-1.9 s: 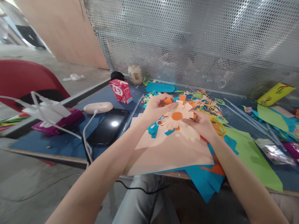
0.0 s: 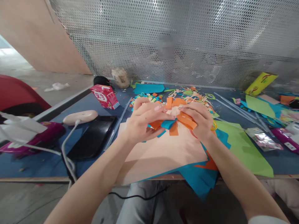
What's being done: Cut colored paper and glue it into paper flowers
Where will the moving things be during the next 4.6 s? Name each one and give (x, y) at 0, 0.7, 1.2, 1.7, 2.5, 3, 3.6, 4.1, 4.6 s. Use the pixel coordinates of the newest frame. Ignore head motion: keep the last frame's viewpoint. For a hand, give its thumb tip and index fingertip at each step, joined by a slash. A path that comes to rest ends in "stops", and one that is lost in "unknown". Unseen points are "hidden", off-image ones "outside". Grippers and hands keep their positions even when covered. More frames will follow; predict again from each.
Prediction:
peach and orange paper flower: (174, 115) (174, 115) (174, 115) (176, 115) (176, 115) (167, 115) (165, 118) (166, 117) (181, 100)
left hand: (167, 127)/(174, 115) (167, 124)/(156, 112) (166, 125)/(160, 115) (168, 127)/(170, 122) (169, 126)/(171, 124) (160, 100)/(155, 85) (160, 101)/(157, 92) (161, 101)/(156, 92) (162, 109)/(158, 104)
right hand: (188, 115)/(181, 112) (187, 115)/(179, 111) (186, 115)/(180, 113) (184, 116)/(179, 112) (185, 115)/(177, 113) (173, 118)/(172, 115) (171, 121)/(173, 119) (172, 120)/(174, 119) (185, 106)/(185, 106)

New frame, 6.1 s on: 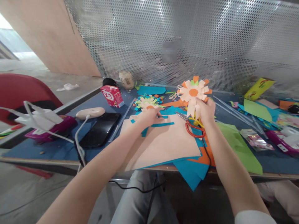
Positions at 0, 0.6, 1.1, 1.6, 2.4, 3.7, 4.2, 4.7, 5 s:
peach and orange paper flower: (193, 93) (216, 85) (219, 84) (201, 92) (173, 103) (175, 112) stops
left hand: (162, 119)/(164, 110) (165, 118)/(164, 109) (173, 103)/(171, 101) unknown
right hand: (196, 98)/(196, 96) (216, 91)/(217, 90) (219, 91)/(219, 90) (203, 96)/(203, 96) (186, 102)/(187, 97) (182, 106)/(186, 103) (181, 107)/(186, 103) stops

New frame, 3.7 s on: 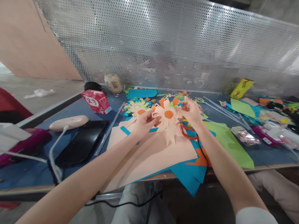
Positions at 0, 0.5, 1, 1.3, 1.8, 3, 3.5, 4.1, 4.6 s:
peach and orange paper flower: (169, 114) (168, 114) (168, 114) (168, 115) (163, 109) (162, 119) (162, 124) stops
left hand: (161, 118)/(158, 119) (160, 117)/(158, 118) (161, 117)/(157, 119) (162, 117)/(157, 119) (158, 114)/(153, 114) (142, 101)/(150, 100) (153, 110)/(152, 105) (153, 110)/(151, 106) (151, 106)/(150, 106)
right hand: (175, 109)/(180, 105) (174, 110)/(180, 105) (175, 109)/(180, 106) (173, 110)/(179, 105) (170, 114)/(174, 109) (170, 116)/(172, 114) (168, 119)/(168, 117) stops

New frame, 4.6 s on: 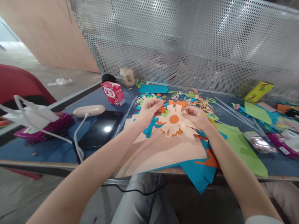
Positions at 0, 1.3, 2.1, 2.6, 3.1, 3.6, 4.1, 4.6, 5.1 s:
peach and orange paper flower: (174, 119) (175, 112) (169, 132) stops
yellow hot glue gun: hidden hidden (199, 114) (207, 95) (201, 95) (202, 94) (219, 91) (223, 91) (217, 93)
left hand: (166, 102)/(164, 102) (163, 109)/(163, 110) (162, 104)/(160, 105) (164, 103)/(159, 106) (168, 108)/(168, 108) (192, 95)/(192, 93) (193, 93)/(192, 93) (196, 98)/(198, 100) (184, 87)/(181, 88)
right hand: (182, 115)/(182, 113) (188, 114)/(190, 114) (196, 121)/(204, 125) (206, 104)/(208, 106) (199, 101)/(203, 104) (201, 100)/(203, 104) (215, 96)/(216, 100) (218, 96)/(219, 100) (208, 100)/(212, 97)

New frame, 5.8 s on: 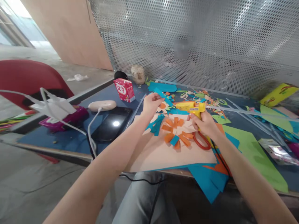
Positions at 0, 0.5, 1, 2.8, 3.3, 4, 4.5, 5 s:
yellow hot glue gun: (192, 108) (192, 108) (192, 108) (206, 114) (206, 110) (204, 114) (209, 127) (209, 127)
long blue paper strip: (163, 96) (164, 97) (164, 97) (169, 100) (169, 101) (175, 101) (198, 106) (202, 105)
left hand: (165, 99)/(163, 97) (166, 99)/(162, 98) (166, 100)/(162, 98) (173, 105)/(168, 103) (175, 106)/(168, 104) (181, 110)/(176, 106) (172, 134)/(185, 123) (176, 130)/(181, 131)
right hand: (190, 114)/(191, 120) (190, 114)/(191, 120) (189, 114)/(192, 121) (203, 113)/(203, 114) (204, 114)/(209, 120) (203, 110)/(203, 113) (196, 111)/(196, 114) (198, 111)/(200, 113)

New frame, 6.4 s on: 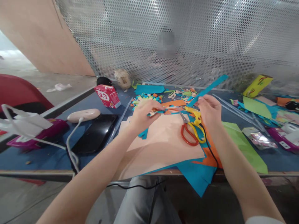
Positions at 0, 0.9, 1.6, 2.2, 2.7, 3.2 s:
peach and orange paper flower: (159, 111) (172, 117) (172, 117) (171, 119) stops
long blue paper strip: (208, 90) (192, 116) (184, 112) (188, 111) (191, 99) (188, 102)
left hand: (162, 111)/(162, 110) (165, 121)/(168, 123) (165, 121)/(167, 121) (168, 117)/(164, 110) stops
right hand: (198, 99)/(199, 99) (183, 113)/(180, 111) (183, 115)/(181, 113) (182, 113)/(178, 109) (177, 115)/(181, 110) (177, 113)/(178, 110)

